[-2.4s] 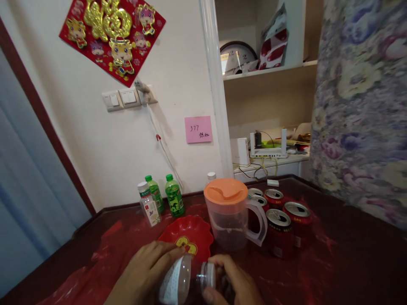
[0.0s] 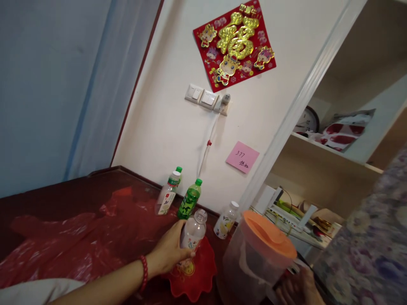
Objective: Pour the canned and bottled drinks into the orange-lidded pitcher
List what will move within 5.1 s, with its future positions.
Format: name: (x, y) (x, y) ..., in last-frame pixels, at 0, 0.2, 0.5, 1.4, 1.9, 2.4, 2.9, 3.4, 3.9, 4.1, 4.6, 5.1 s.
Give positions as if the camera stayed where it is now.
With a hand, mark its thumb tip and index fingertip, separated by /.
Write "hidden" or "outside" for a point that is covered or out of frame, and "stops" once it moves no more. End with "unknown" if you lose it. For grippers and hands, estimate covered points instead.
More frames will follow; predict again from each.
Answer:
orange-lidded clear pitcher: hidden (256, 254) (244, 250) (243, 237) (243, 234) (243, 233) (244, 232) (245, 231) (242, 231) (244, 231) (243, 229) hidden
left hand: (189, 253)/(192, 227) (190, 255)/(191, 228) (192, 258)/(191, 228) (196, 263)/(191, 231) stops

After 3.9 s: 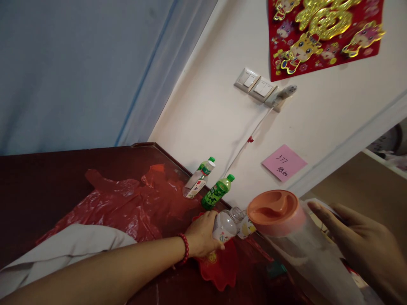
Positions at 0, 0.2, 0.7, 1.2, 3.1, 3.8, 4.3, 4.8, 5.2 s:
orange-lidded clear pitcher: (297, 245) (297, 245) (298, 244) hidden (304, 241) stops

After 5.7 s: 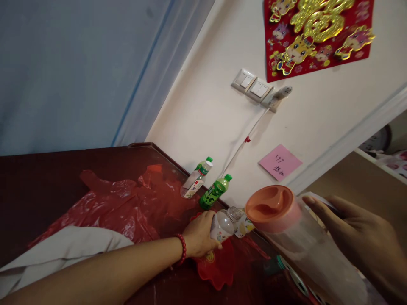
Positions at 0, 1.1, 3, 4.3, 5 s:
clear plastic bottle with white and pink label: (222, 225) (222, 226) (220, 225) (222, 226) (229, 230)
orange-lidded clear pitcher: (298, 238) (297, 241) (265, 248) (301, 259) (301, 259)
white bottle cap: hidden hidden outside hidden (277, 264)
left hand: (222, 252)/(218, 220) (222, 251)/(218, 220) (228, 236)/(221, 213) (228, 238)/(223, 216) (235, 246)/(231, 219)
right hand: (305, 200)/(306, 207) (304, 202)/(304, 207) (315, 262)/(298, 269) outside (273, 277)/(274, 259)

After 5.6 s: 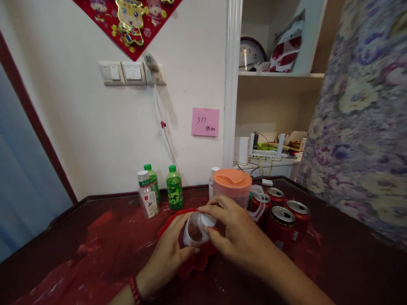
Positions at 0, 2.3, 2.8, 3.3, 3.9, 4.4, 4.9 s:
clear plastic bottle with white and pink label: (195, 230) (195, 184) hidden hidden (201, 187) stops
green plastic bottle: (175, 190) (175, 190) (175, 190) (175, 190) (176, 188) (178, 174) (175, 195)
white bottle cap: (207, 221) (194, 162) hidden hidden (199, 171) stops
green bottle cap: (172, 169) (172, 169) (172, 169) (172, 169) (171, 169) (184, 161) (212, 200)
left hand: (201, 246)/(198, 213) (202, 188)/(196, 179) unknown

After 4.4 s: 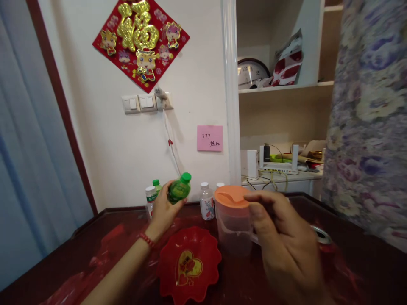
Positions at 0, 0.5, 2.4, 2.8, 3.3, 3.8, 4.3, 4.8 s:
green plastic bottle: (178, 191) (142, 218) (165, 237) (165, 239) (166, 239) (159, 243) (146, 250) (141, 254)
green bottle cap: (186, 178) (196, 224) hidden hidden outside hidden hidden hidden
left hand: (184, 197)/(176, 183) (166, 226)/(181, 204) (188, 234)/(183, 215) (189, 233)/(184, 217) (190, 235)/(185, 217) (189, 237)/(185, 219) (189, 241)/(184, 221) (190, 247)/(184, 224)
right hand: (251, 206)/(242, 199) (202, 227)/(202, 225) outside (252, 199)/(258, 194) (251, 210)/(255, 203) (249, 227)/(251, 232) (247, 201)/(252, 204) (234, 191)/(245, 192)

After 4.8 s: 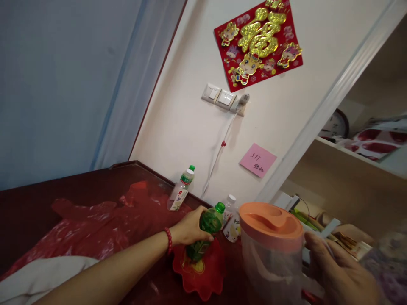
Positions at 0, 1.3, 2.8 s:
orange-lidded clear pitcher: (272, 257) (264, 237) (264, 227)
right hand: (304, 232)/(297, 235) (269, 194)/(273, 199) (263, 187)/(271, 194)

